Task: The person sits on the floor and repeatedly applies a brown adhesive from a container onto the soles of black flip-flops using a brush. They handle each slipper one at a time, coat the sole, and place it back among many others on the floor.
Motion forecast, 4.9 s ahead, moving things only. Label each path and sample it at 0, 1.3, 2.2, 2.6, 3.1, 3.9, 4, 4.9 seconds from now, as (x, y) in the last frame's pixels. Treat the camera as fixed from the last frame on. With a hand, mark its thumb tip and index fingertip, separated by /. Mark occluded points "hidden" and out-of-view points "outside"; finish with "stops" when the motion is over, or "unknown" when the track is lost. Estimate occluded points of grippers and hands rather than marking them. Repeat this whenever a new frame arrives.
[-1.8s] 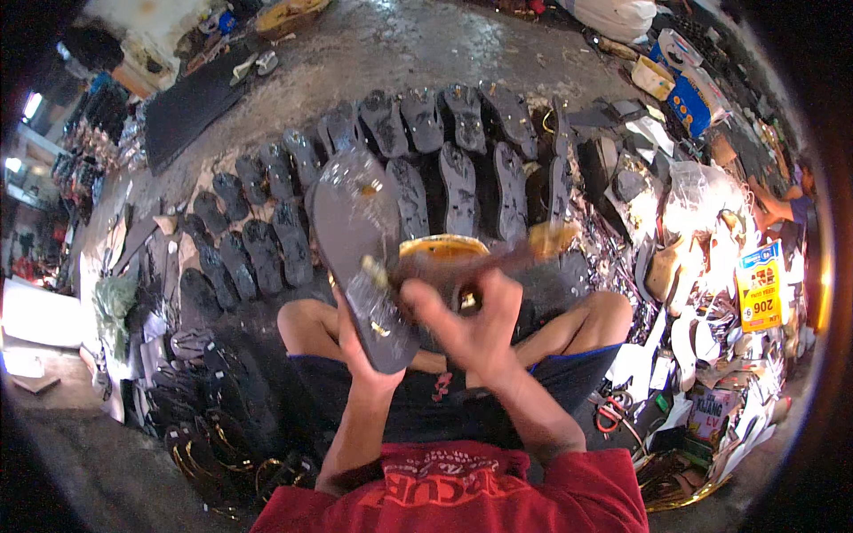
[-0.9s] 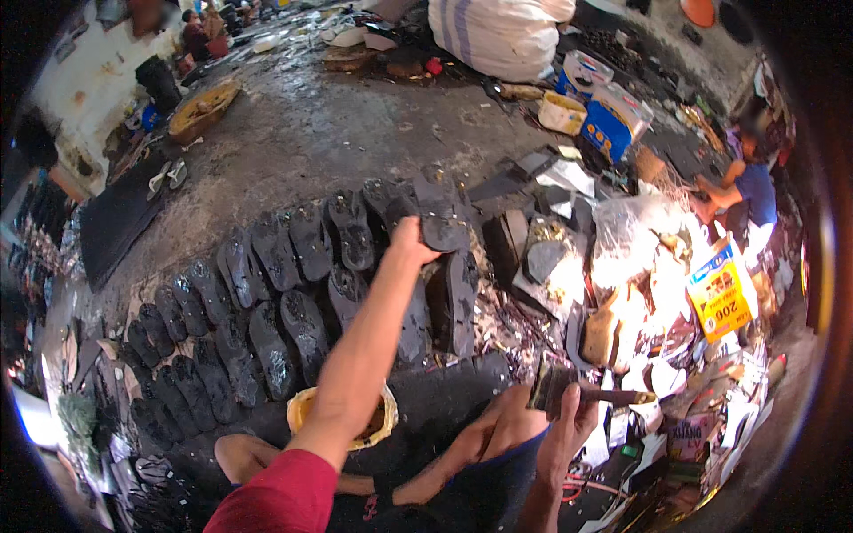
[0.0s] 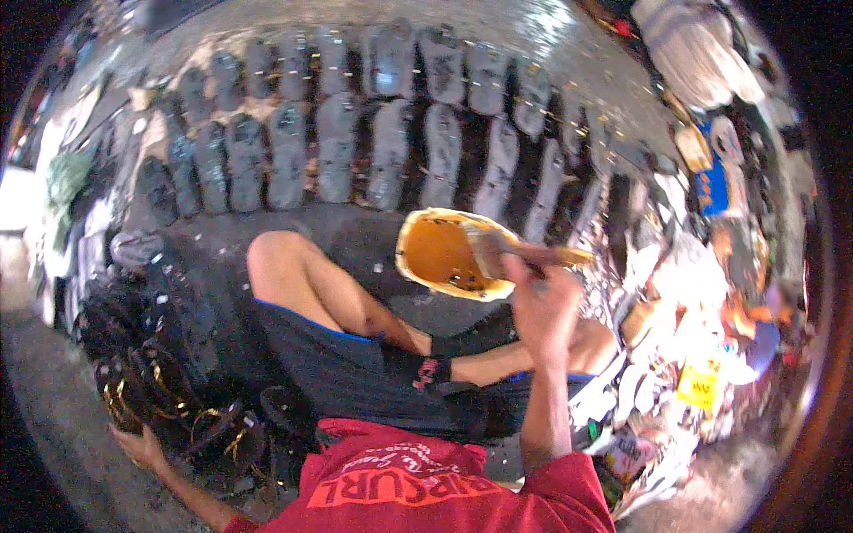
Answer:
wooden-handled glue brush: (522, 252) (568, 251) (540, 294) (534, 279) (548, 253) (539, 250) (498, 246) (570, 280)
black flip-flop with gold straps: (123, 397) (425, 283) (419, 235) (416, 191) (277, 58) (350, 60) stops
black flip-flop with gold straps: hidden hidden hidden hidden hidden (134, 398) (135, 392) (313, 287)
left hand: (140, 421)/(106, 419) (387, 312)/(411, 288) (363, 270)/(414, 231) (342, 227)/(371, 187) (269, 73)/(281, 66) (143, 387)/(114, 391) (148, 406)/(119, 406) (308, 327)/(307, 297)
right hand: (521, 264)/(530, 253) (535, 252)/(548, 227) (469, 312)/(500, 286) (506, 278)/(522, 262) (547, 250)/(542, 247) (538, 258)/(544, 252) (498, 257)/(506, 250) (580, 279)/(570, 269)

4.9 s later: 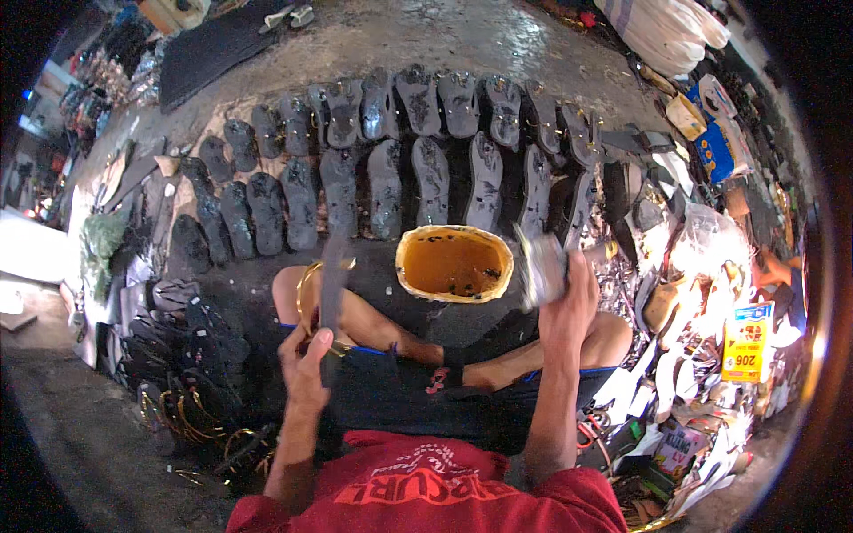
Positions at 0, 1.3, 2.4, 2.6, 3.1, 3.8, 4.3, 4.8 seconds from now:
wooden-handled glue brush: (560, 264) (468, 277) (551, 224) (553, 229) (481, 258) (574, 254) (569, 251) (477, 202)
black flip-flop with gold straps: (328, 300) (374, 234) (242, 138) (275, 122) stops
black flip-flop with gold straps: hidden hidden hidden hidden (173, 418) (238, 373) (323, 315) (387, 290)
left hand: (330, 338)/(328, 315) (333, 287)/(366, 253) (264, 148)/(277, 149) (236, 275)/(217, 264) (179, 444)/(153, 429) (148, 391)/(134, 380) (323, 357)/(317, 323) (355, 320)/(392, 293)
right hand: (568, 260)/(558, 255) (412, 303)/(436, 275) (549, 219)/(553, 222) (545, 225)/(555, 237) (489, 259)/(496, 252) (596, 246)/(579, 235) (584, 247)/(571, 240) (448, 219)/(465, 206)

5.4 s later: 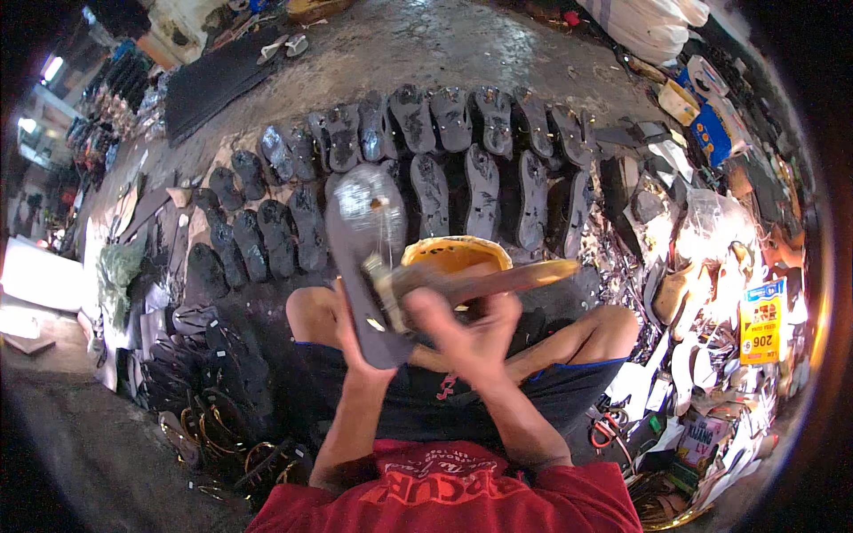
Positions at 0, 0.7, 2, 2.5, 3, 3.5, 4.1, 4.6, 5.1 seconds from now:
wooden-handled glue brush: (460, 285) (447, 314) (475, 268) (539, 292) (537, 236) (504, 185) (485, 242) (467, 276) (551, 198)
black flip-flop with gold straps: (369, 263) (301, 218) (308, 144) stops
black flip-flop with gold straps: (179, 440) (179, 440) (179, 436) (191, 428) (347, 278) (406, 295) (408, 284) (371, 243) (386, 258)
left hand: (342, 318)/(355, 273) (279, 247)/(304, 224) (210, 456)/(192, 444) (199, 438)/(194, 439) (327, 312)/(355, 293) (375, 331)/(396, 306) (389, 337)/(401, 294) (337, 302)/(362, 265) (340, 303)/(385, 271)
right hand: (426, 291)/(442, 277) (439, 299)/(453, 285) (486, 260)/(492, 256) (546, 281)/(542, 280) (547, 235)/(531, 230) (468, 194)/(481, 190) (452, 234)/(465, 229) (416, 295)/(437, 285) (498, 197)/(509, 199)

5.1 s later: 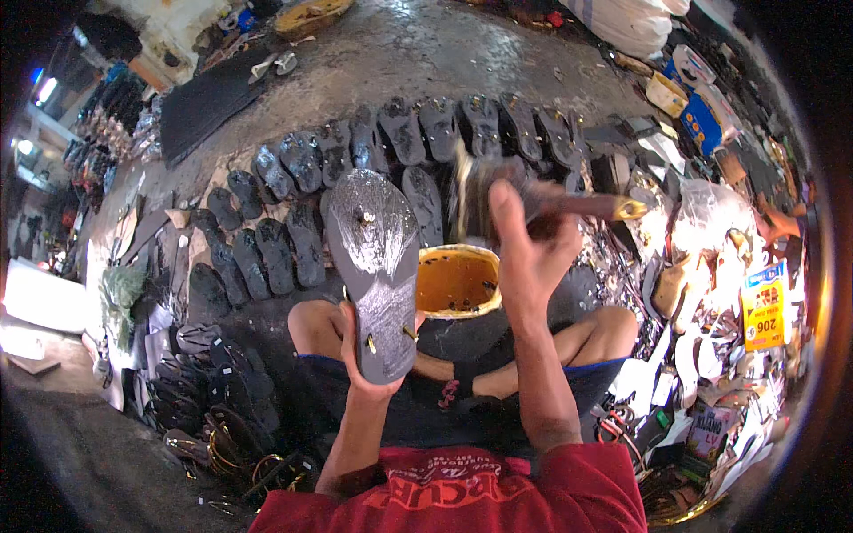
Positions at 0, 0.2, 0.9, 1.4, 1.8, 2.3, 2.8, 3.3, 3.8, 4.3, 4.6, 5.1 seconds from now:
wooden-handled glue brush: (536, 203) (452, 246) (452, 313) (510, 235) (534, 230) (465, 276) (520, 306) (442, 242) (486, 217) (450, 288) (492, 245) (506, 237)
black flip-flop with gold straps: (377, 270) (381, 267) (276, 223) (248, 184) stops
black flip-flop with gold straps: hidden hidden hidden hidden hidden (222, 444) (328, 345) (381, 318) (402, 317) (363, 262) (346, 257) (209, 202)
left hand: (336, 317)/(378, 284) (361, 327)/(392, 293) (269, 269)/(252, 242) (245, 197)/(250, 192) (241, 317)/(222, 305) (239, 466)/(217, 460) (330, 390)/(314, 358) (354, 348)/(390, 325) (385, 363)/(393, 321) (330, 311)/(362, 277) (318, 295)/(340, 267) (206, 211)/(212, 208)
right hand: (483, 205)/(494, 206) (412, 226)/(438, 216) (418, 307)/(435, 283) (494, 232)/(504, 232) (528, 221)/(543, 232) (468, 275)/(474, 265) (525, 297)/(531, 295) (432, 246)/(447, 231) (450, 232)/(467, 234) (400, 300)/(426, 280) (434, 264)/(448, 257) (488, 233)/(504, 228)

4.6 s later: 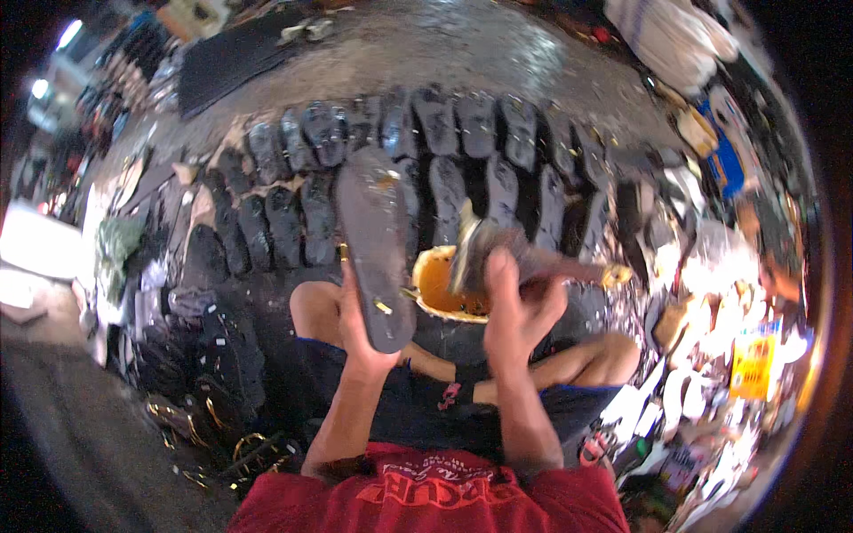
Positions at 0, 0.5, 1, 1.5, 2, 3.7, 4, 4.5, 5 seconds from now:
wooden-handled glue brush: (530, 261) (532, 248) (550, 231) (488, 278) (531, 325) (463, 310) (482, 274) (447, 313) (511, 227)
black flip-flop with gold straps: (375, 248) (221, 162) (241, 164) stops
black flip-flop with gold straps: hidden hidden (207, 398) (213, 404) (214, 399) (388, 268) (392, 262) (219, 210) (217, 176)
left hand: (334, 282)/(361, 255) (216, 171)/(223, 168) (256, 272)/(237, 255) (226, 417)/(203, 410) (227, 421)/(212, 418) (342, 318)/(372, 285) (341, 300)/(381, 272) (253, 254)/(240, 225) (213, 186)/(217, 181)
right hand: (469, 271)/(483, 265) (515, 241)/(529, 238) (547, 220)/(561, 240) (491, 278)/(497, 271) (541, 307)/(543, 308) (416, 330)/(438, 305) (424, 305)/(448, 289) (421, 317)/(437, 300) (491, 229)/(506, 237)

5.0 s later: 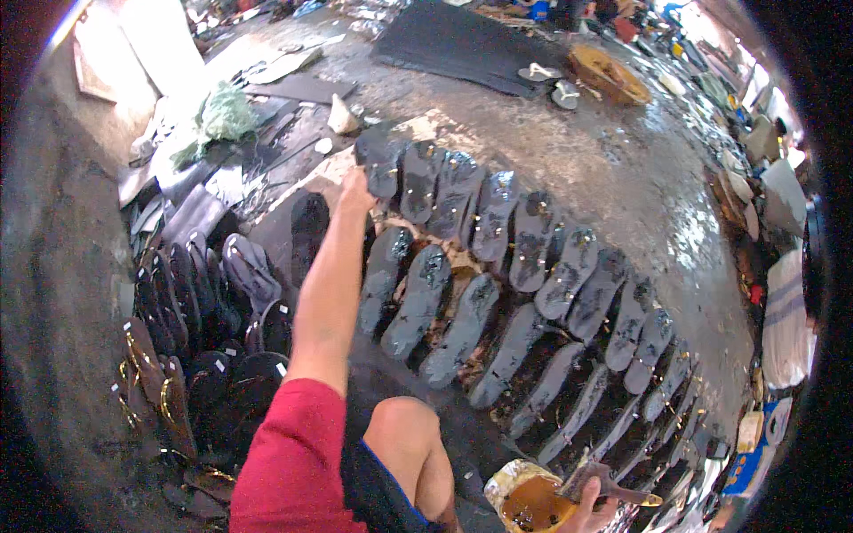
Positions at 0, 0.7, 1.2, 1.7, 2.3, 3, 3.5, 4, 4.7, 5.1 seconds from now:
wooden-handled glue brush: (606, 488) (571, 515) outside outside outside outside outside outside (555, 516) outside
black flip-flop with gold straps: (380, 163) (397, 192) stops
black flip-flop with black straps: hidden (254, 375) (398, 493) outside outside outside (666, 416) (617, 315) (626, 321) (626, 321)
black flip-flop with black straps: hidden hidden hidden hidden hidden hidden hidden hidden (182, 270) (233, 325)
left hand: (363, 161)/(372, 160) (232, 395)/(217, 365) (314, 484)/(336, 467) (421, 513)/(433, 493) outside/(491, 532) outside/(510, 514) (622, 400)/(635, 365) (582, 346)/(577, 323) (177, 269)/(161, 270) (226, 374)/(221, 351)
right hand: (595, 483)/(594, 484) (560, 521)/(566, 518) outside outside outside outside outside outside/(618, 531) (553, 520)/(562, 516) outside

